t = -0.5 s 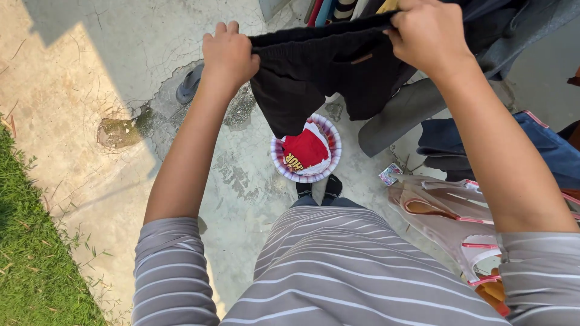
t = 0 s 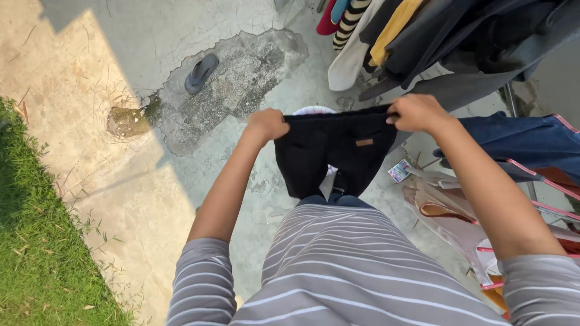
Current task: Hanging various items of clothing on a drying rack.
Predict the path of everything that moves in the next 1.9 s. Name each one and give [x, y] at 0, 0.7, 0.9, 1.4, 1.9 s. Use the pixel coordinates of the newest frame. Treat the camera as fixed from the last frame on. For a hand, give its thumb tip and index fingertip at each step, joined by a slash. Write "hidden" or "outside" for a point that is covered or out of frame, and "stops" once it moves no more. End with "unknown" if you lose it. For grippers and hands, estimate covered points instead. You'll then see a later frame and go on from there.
black shorts: [333, 149] [345, 164] [392, 155] [398, 131] [385, 159]
left hand: [283, 127]/[279, 126] [313, 136]/[313, 131] [347, 144]/[363, 127] [408, 107]/[437, 82] [374, 126]/[383, 114]
right hand: [391, 122]/[391, 114] [418, 159]/[415, 149] [439, 175]/[442, 159] [398, 163]/[405, 159] [388, 152]/[393, 159]

